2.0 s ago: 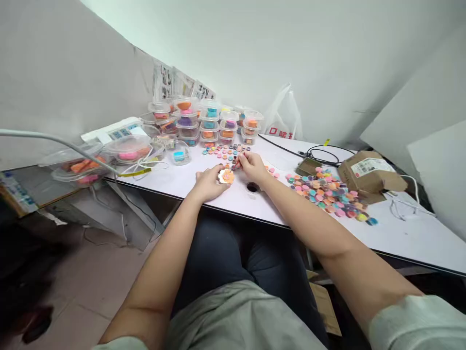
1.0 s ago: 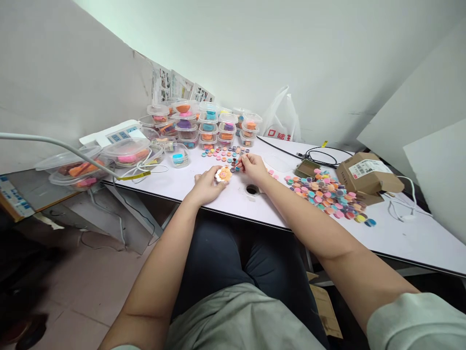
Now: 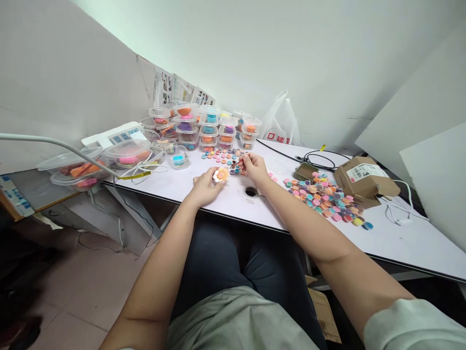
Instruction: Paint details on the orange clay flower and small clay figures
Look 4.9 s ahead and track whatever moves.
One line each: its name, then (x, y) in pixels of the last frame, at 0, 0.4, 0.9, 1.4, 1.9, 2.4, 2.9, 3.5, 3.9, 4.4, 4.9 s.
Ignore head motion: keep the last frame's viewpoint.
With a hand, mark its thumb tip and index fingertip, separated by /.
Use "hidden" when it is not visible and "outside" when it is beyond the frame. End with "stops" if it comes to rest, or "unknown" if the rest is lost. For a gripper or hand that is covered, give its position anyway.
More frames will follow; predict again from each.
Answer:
orange clay flower: (221, 175) (225, 180) (225, 180) (226, 180) (225, 180) (227, 184) (228, 183) (226, 181) stops
thin red paintbrush: (240, 160) (233, 162) (227, 167) (229, 167) (236, 161) (235, 162) (236, 161) (238, 163) (238, 166) stops
left hand: (225, 182)/(222, 171) (225, 187)/(224, 172) (227, 186)/(226, 171) (226, 186)/(226, 171) (227, 187)/(226, 171) (227, 191)/(224, 170) (233, 189)/(223, 168) (230, 188)/(221, 164) stops
right hand: (242, 150)/(240, 162) (233, 155)/(233, 164) (228, 162)/(227, 169) (230, 162)/(228, 168) (237, 150)/(236, 162) (236, 152)/(235, 164) (236, 151)/(235, 163) (238, 151)/(238, 165) (237, 153)/(237, 167) (238, 154)/(237, 167) (235, 156)/(235, 167)

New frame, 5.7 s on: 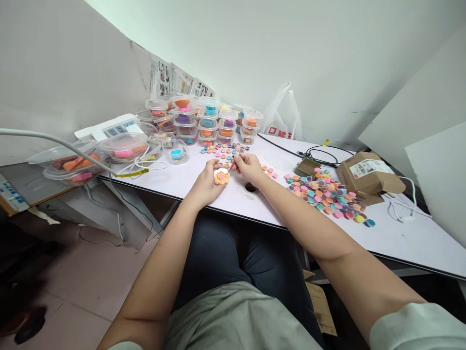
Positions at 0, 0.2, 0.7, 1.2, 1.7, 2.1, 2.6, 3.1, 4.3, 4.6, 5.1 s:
right hand: (231, 152)/(232, 164) (236, 148)/(235, 161) (237, 152)/(234, 161) (240, 149)/(238, 158) (230, 156)/(229, 162) (231, 151)/(234, 159) stops

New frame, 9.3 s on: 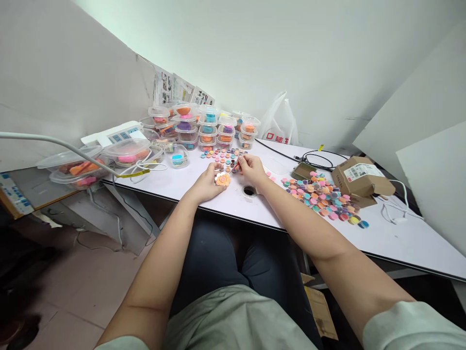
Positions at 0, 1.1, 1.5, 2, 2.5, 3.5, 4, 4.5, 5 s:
thin red paintbrush: (237, 164) (229, 170) (227, 172) (232, 166) (230, 166) (233, 171) (234, 170) (243, 161) (244, 158)
left hand: (227, 187)/(223, 167) (226, 186)/(222, 169) (227, 185)/(221, 168) (226, 186)/(222, 169) (228, 185)/(219, 167) (228, 185)/(218, 166) (227, 185)/(219, 166) (226, 185)/(220, 165) (229, 258)/(225, 273)
right hand: (236, 155)/(235, 166) (229, 170)/(230, 177) (227, 171)/(230, 179) (232, 162)/(232, 170) (231, 161)/(229, 170) (230, 163)/(234, 174) (231, 160)/(234, 172) (243, 149)/(242, 162) (246, 146)/(243, 160)

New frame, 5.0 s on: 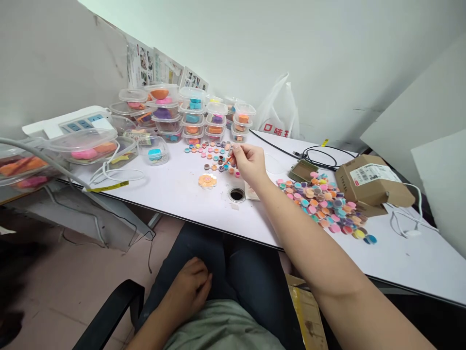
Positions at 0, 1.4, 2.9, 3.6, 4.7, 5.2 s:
thin red paintbrush: (230, 157) (220, 176) (229, 160) (213, 163) (212, 170) (208, 174)
left hand: (208, 276)/(202, 295) (204, 190)/(204, 179) (206, 187)/(202, 178) (217, 196)/(208, 167) (210, 189)/(206, 180) (210, 187)/(206, 179)
right hand: (232, 142)/(230, 159) (219, 161)/(222, 176) (229, 150)/(230, 160) (215, 158)/(214, 165) (212, 161)/(214, 174) (208, 167)/(219, 181)

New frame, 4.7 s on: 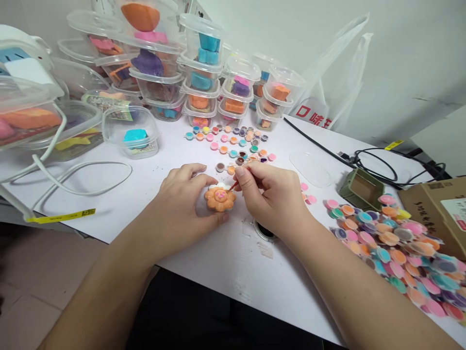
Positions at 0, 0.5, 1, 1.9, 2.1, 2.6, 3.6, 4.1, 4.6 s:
thin red paintbrush: (235, 184) (229, 194) (229, 189) (238, 178) (241, 175) (237, 163) (217, 196) (220, 202) (227, 200)
right hand: (237, 169)/(237, 188) (231, 182)/(250, 210) (232, 176)/(237, 198) (216, 181)/(232, 203) (245, 151)/(249, 180) (242, 156)/(237, 169) (223, 194)/(224, 209) (231, 204)/(225, 217) (234, 199)/(232, 213)

